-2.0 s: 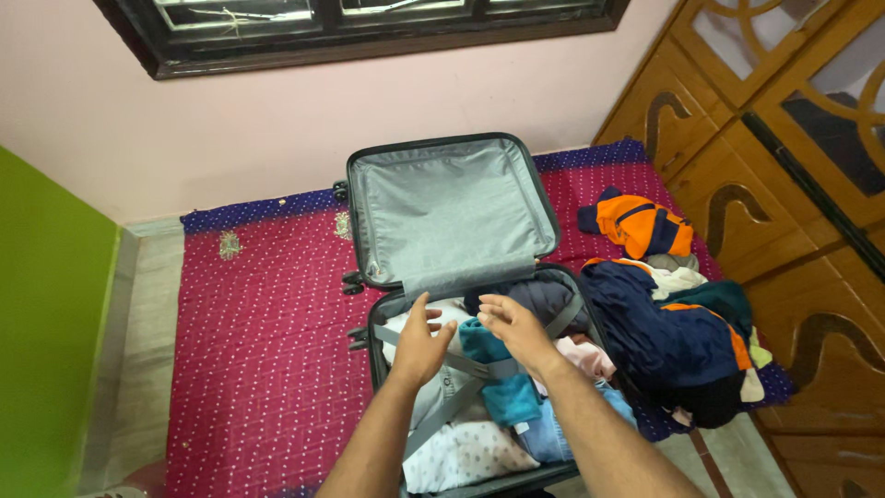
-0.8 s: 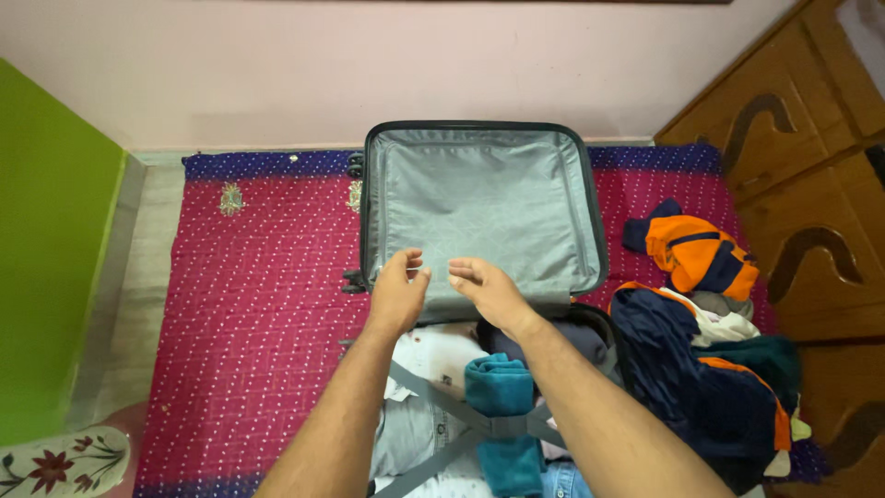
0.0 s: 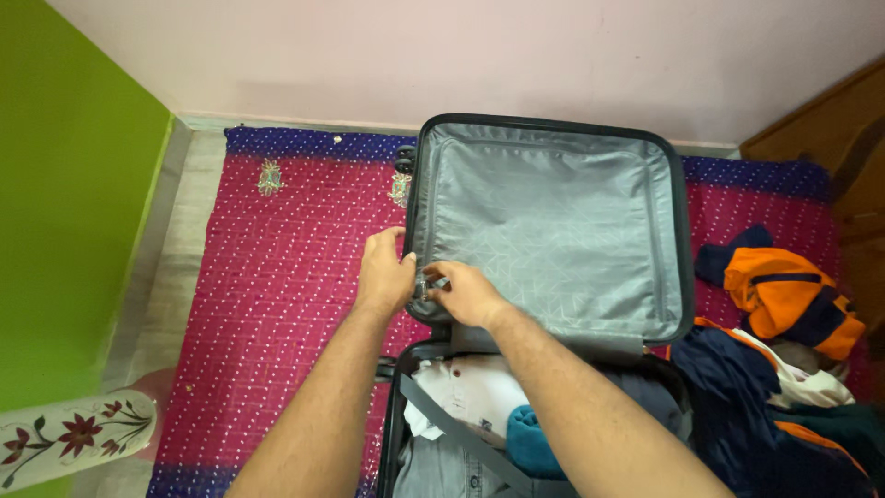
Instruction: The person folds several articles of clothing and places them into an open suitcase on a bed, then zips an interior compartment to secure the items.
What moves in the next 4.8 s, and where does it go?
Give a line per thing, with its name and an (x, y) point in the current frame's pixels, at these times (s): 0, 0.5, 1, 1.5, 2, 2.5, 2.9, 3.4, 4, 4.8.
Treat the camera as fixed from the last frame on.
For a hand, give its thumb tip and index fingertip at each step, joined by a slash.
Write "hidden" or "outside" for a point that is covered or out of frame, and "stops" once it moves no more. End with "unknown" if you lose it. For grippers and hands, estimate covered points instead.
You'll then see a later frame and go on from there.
small metal zipper pull: (427, 284) (426, 264) (425, 245) (441, 162) (461, 120) (535, 131) (606, 137) (650, 151) (657, 224) (655, 300)
right hand: (430, 296)/(428, 272) (424, 294)/(421, 282) (431, 248)/(423, 243) (445, 159)/(441, 153) (460, 121)/(471, 118) (541, 125)/(544, 122) (608, 137)/(611, 133) (653, 149)/(661, 153) (670, 236)/(667, 233) (650, 291)/(666, 288)

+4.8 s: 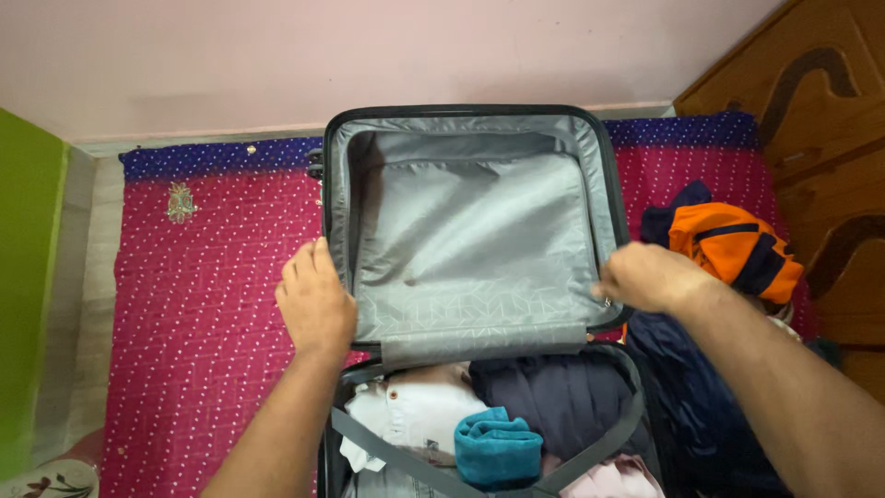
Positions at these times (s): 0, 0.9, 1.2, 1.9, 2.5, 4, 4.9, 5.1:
grey fabric suitcase divider flap: (478, 245) (484, 249) (491, 238) (504, 262) (502, 383) (469, 422) (486, 465) (486, 465)
left hand: (329, 278)/(320, 242) (411, 205)/(394, 202) (408, 160)/(406, 157) (362, 239)/(376, 243) (341, 417)/(366, 428) (343, 495)/(343, 477) outside/(369, 457) (405, 491)/(383, 436)
right hand: (600, 289)/(616, 283) (547, 197)/(578, 167) (576, 158)/(591, 127) (633, 256)/(632, 243) (656, 425)/(648, 416) outside outside/(584, 491) outside/(578, 470)

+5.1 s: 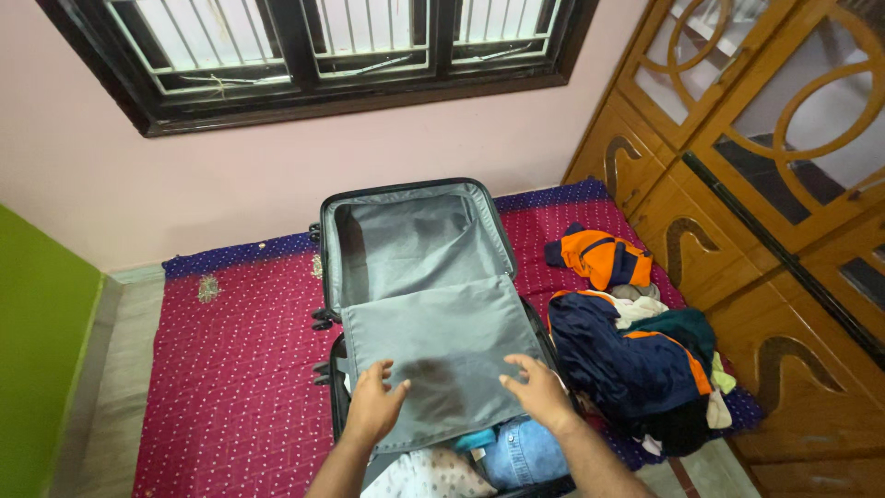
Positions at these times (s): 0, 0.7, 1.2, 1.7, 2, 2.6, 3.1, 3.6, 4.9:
left hand: (406, 385)/(388, 362) (427, 317)/(409, 292) (481, 295)/(462, 268) (566, 275)/(545, 249) (604, 276)/(585, 252) (665, 292)/(646, 272) (702, 320)/(683, 299) (690, 342)/(676, 320) (654, 358)/(645, 344)
right hand: (504, 380)/(510, 359) (530, 328)/(549, 302) (583, 309)/(595, 290) (661, 297)/(663, 285) (695, 309)/(697, 296) (754, 338)/(755, 330) (764, 373)/(764, 370) (745, 396)/(750, 392) (699, 403)/(717, 399)

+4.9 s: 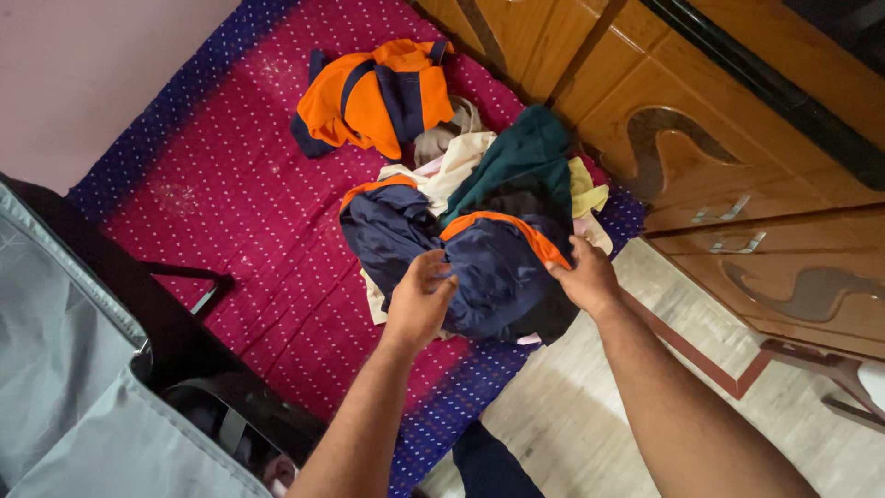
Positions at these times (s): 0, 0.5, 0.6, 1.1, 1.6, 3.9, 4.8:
navy track pants with orange stripes: (470, 270) (470, 270) (470, 270) (399, 266) (329, 284) hidden outside
left hand: (454, 279)/(442, 254) (471, 296)/(453, 264) (484, 314)/(463, 274) (454, 345)/(410, 306) (261, 421)/(200, 392) unknown
right hand: (550, 264)/(573, 238) (539, 263)/(558, 230) (533, 264)/(547, 220) (436, 319)/(434, 300) (217, 485)/(233, 385) unknown

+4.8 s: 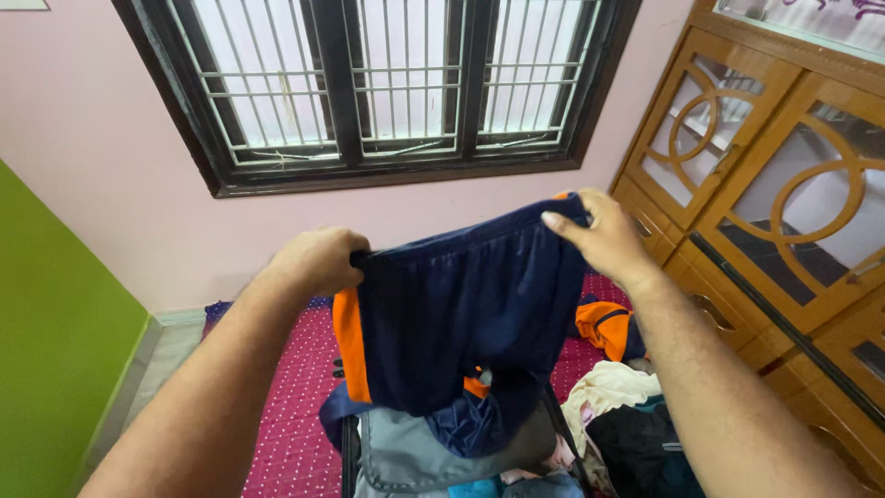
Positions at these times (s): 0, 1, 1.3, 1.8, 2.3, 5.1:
navy track pants with orange stripes: (463, 325) (468, 337) (469, 335) (465, 334) (456, 343) (382, 185)
left hand: (352, 276)/(362, 257) (378, 321)/(451, 293) (391, 337)/(451, 279) (450, 254)/(435, 246) (462, 211)/(427, 205) unknown
right hand: (549, 219)/(560, 202) (525, 205)/(537, 189) (522, 205)/(533, 190) (473, 236)/(484, 199) (458, 288)/(477, 229) (496, 328)/(503, 326)

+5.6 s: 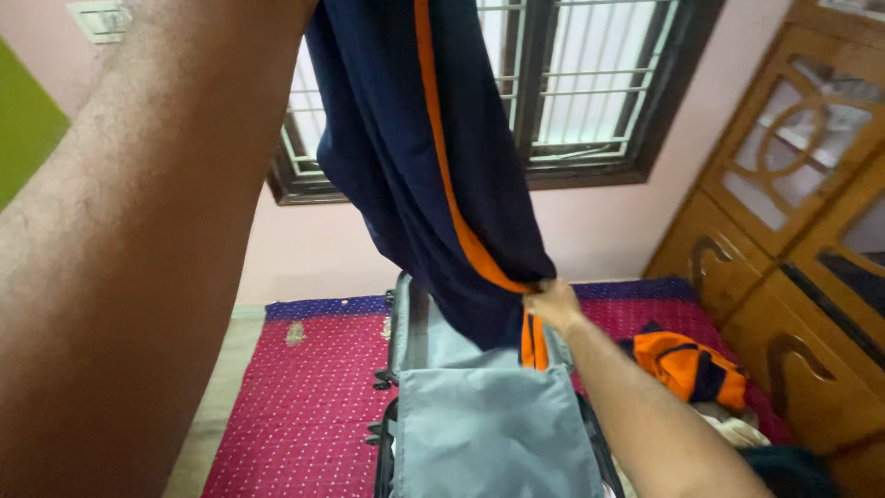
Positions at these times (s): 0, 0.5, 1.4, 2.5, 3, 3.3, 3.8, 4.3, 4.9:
navy track pants with orange stripes: (422, 173) (424, 200) (476, 397) (471, 431) (472, 439) (471, 445) stops
right hand: (525, 301)/(530, 296) (520, 298)/(512, 296) (508, 493)/(482, 419) outside outside outside outside outside outside

